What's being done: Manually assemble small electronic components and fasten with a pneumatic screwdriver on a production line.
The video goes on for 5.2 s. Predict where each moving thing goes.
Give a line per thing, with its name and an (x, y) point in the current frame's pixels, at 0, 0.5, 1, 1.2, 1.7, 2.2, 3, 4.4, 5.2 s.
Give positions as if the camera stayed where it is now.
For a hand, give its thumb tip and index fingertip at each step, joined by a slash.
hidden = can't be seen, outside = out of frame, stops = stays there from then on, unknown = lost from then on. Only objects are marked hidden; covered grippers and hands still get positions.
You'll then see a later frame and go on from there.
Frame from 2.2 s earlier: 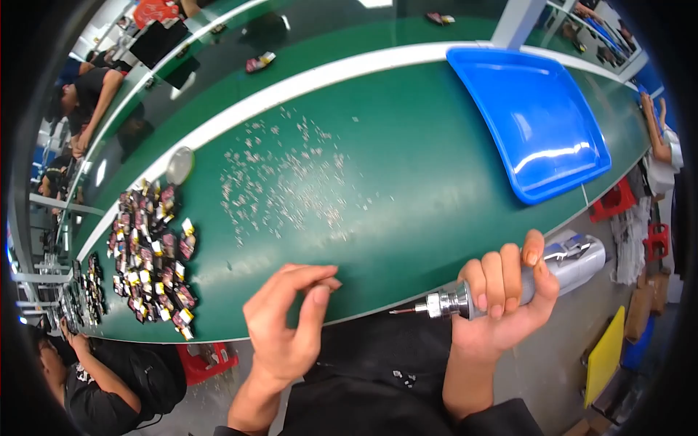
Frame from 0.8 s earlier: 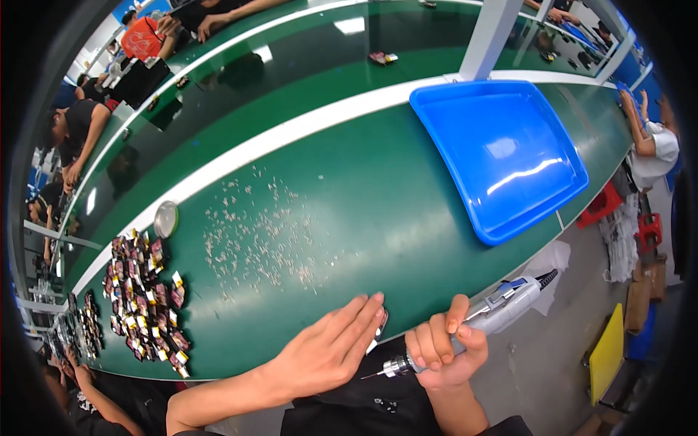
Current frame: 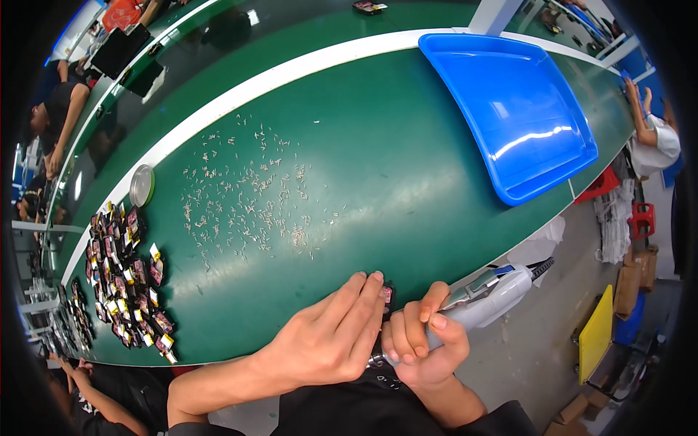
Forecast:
silver powered screwdriver: (458, 312) (526, 283) (508, 274) (512, 278) (507, 277) (487, 244) (482, 253) (487, 335) (478, 259)
small black and pink component: (385, 300) (380, 300) (375, 299) (380, 299) (351, 328) hidden hidden hidden hidden
left hand: (363, 317)/(375, 292) (362, 330)/(375, 303) (362, 335)/(372, 304) (364, 327)/(377, 305) (356, 338)/(363, 306) (98, 295)/(90, 283) (188, 231)/(187, 225) (321, 359)/(336, 361) (210, 136)/(212, 117)
right hand: (438, 312)/(426, 315) (555, 273)/(524, 277) (514, 264)/(495, 273) (461, 291)/(470, 288) (500, 301)/(496, 288) (475, 239)/(469, 240) (472, 254)/(463, 252) (509, 305)/(492, 310) (480, 244)/(468, 244)

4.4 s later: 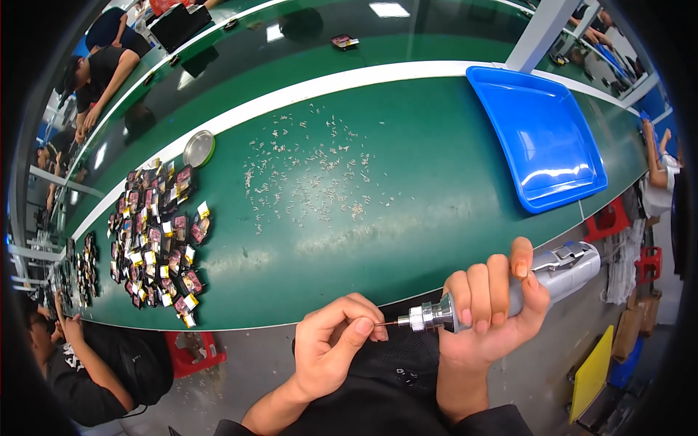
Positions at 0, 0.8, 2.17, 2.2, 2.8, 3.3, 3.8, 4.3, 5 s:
silver powered screwdriver: (518, 291) (505, 246) (492, 293) (489, 293) (477, 291) (480, 287) (533, 239) (512, 227) (520, 234)
small black and pink component: (345, 41) (345, 41) (415, 277) (415, 276) (426, 270) (424, 267) (421, 276) (420, 275) (413, 274)
left hand: (366, 319)/(377, 325) (300, 107)/(302, 92) (378, 298)/(401, 262) (378, 296)/(399, 263) (395, 292)/(408, 267) (397, 292)/(414, 266) (395, 297)/(404, 276) (395, 296)/(404, 279) (392, 302)/(399, 275)
right hand: (534, 267)/(522, 266) (506, 234)/(497, 232) (477, 300)/(470, 298) (473, 303)/(466, 301) (452, 300)/(445, 297) (461, 294)/(454, 292) (555, 223)/(539, 230) (529, 219)/(520, 230) (472, 254)/(481, 253)

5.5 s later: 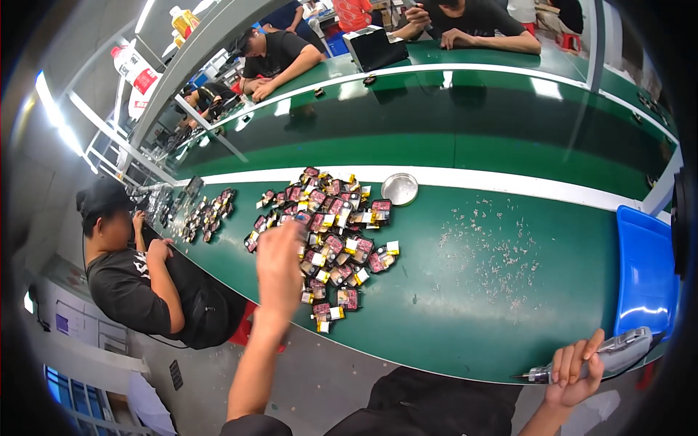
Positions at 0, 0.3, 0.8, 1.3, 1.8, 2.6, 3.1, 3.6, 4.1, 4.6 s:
silver powered screwdriver: (598, 358) (587, 352) (590, 355) (594, 362) (581, 387) (580, 404) (583, 394) (597, 370) (618, 356) (619, 358)
left hand: (294, 243)/(295, 225) (322, 237)/(326, 218) (423, 232)/(432, 225) (426, 251)/(426, 247) (476, 371)/(475, 380) (484, 399)/(480, 403) (500, 387)/(508, 376) (550, 266)/(566, 251) (611, 185)/(607, 161) (605, 176)/(609, 165)
right hand: (594, 352)/(589, 355) (584, 347)/(577, 348) (587, 353)/(581, 353) (589, 355)/(582, 357) (597, 375)/(592, 374) (601, 400)/(592, 400) (602, 385)/(595, 388) (597, 361)/(591, 361) (587, 358)/(582, 356) (591, 363)/(584, 363)

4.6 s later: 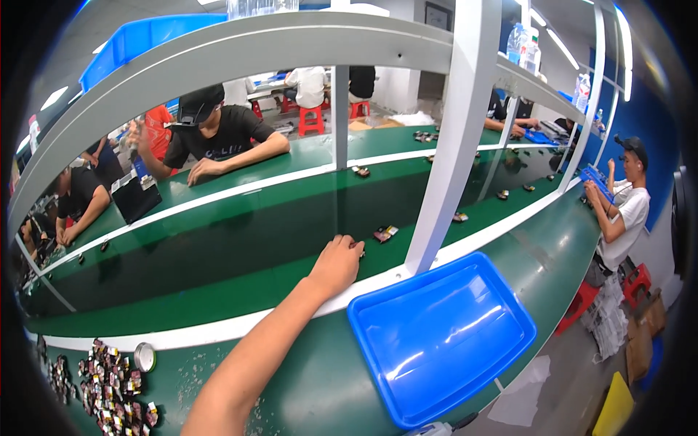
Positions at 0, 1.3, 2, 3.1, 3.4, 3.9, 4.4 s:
silver powered screwdriver: (425, 432) outside outside outside outside outside outside
small black and pink component: (360, 252) outside outside outside outside (81, 386) hidden
left hand: (352, 259)/(357, 244) outside outside outside outside (88, 390)/(81, 379) (163, 394)/(160, 382)

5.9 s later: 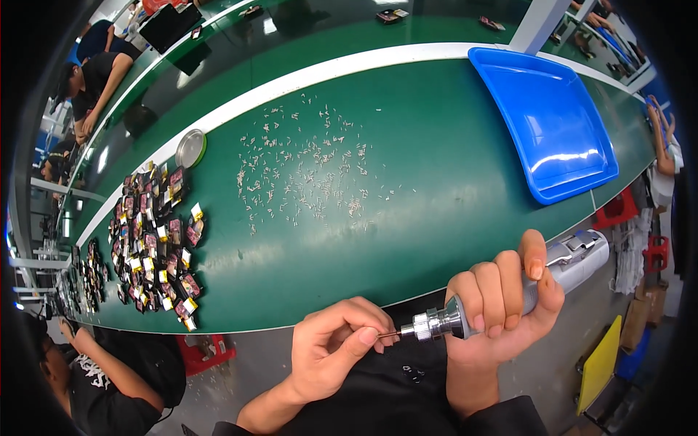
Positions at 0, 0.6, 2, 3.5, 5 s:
silver powered screwdriver: (518, 290) (527, 302) (526, 232) (488, 301) (518, 233)
small black and pink component: (390, 15) (390, 15) (351, 26) (403, 296) (401, 274)
left hand: (375, 330)/(380, 333) (388, 327)/(384, 330) (346, 39)/(340, 19) (374, 296)/(399, 268) (382, 307)/(393, 284)
right hand: (549, 264)/(538, 269) (555, 291)/(542, 292) (512, 230)/(499, 229) (469, 309)/(462, 309) (530, 226)/(514, 231)

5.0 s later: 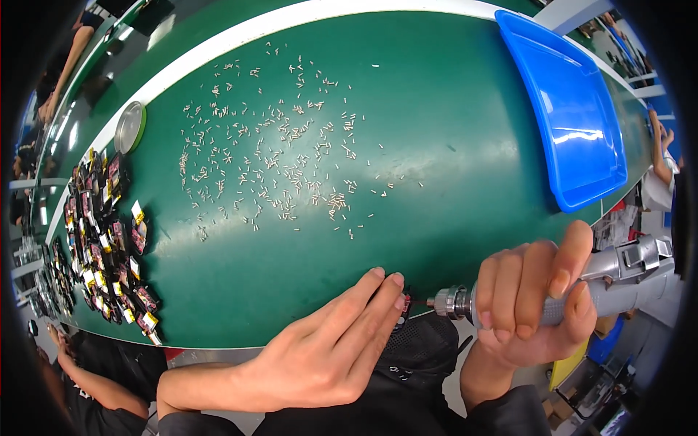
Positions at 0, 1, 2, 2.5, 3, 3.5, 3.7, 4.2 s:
silver powered screwdriver: (567, 287) (578, 322) (548, 256) (540, 254) (536, 248) (535, 249) (533, 249) (528, 248)
small black and pink component: (402, 308) (407, 307) (60, 266) hidden hidden hidden hidden hidden
left hand: (370, 323)/(385, 299) (372, 329)/(388, 301) (73, 279)/(59, 261) (145, 219)/(134, 191) (180, 141)/(183, 129) (182, 147)/(185, 133) (181, 145)/(187, 129) (187, 143)/(185, 137)
right hand: (586, 286)/(560, 279) (525, 360)/(524, 335) (545, 252)/(533, 251) (531, 244)/(520, 241) (524, 250)/(514, 248) (521, 249)/(513, 248) (522, 246)/(512, 246) (518, 240)/(509, 241)

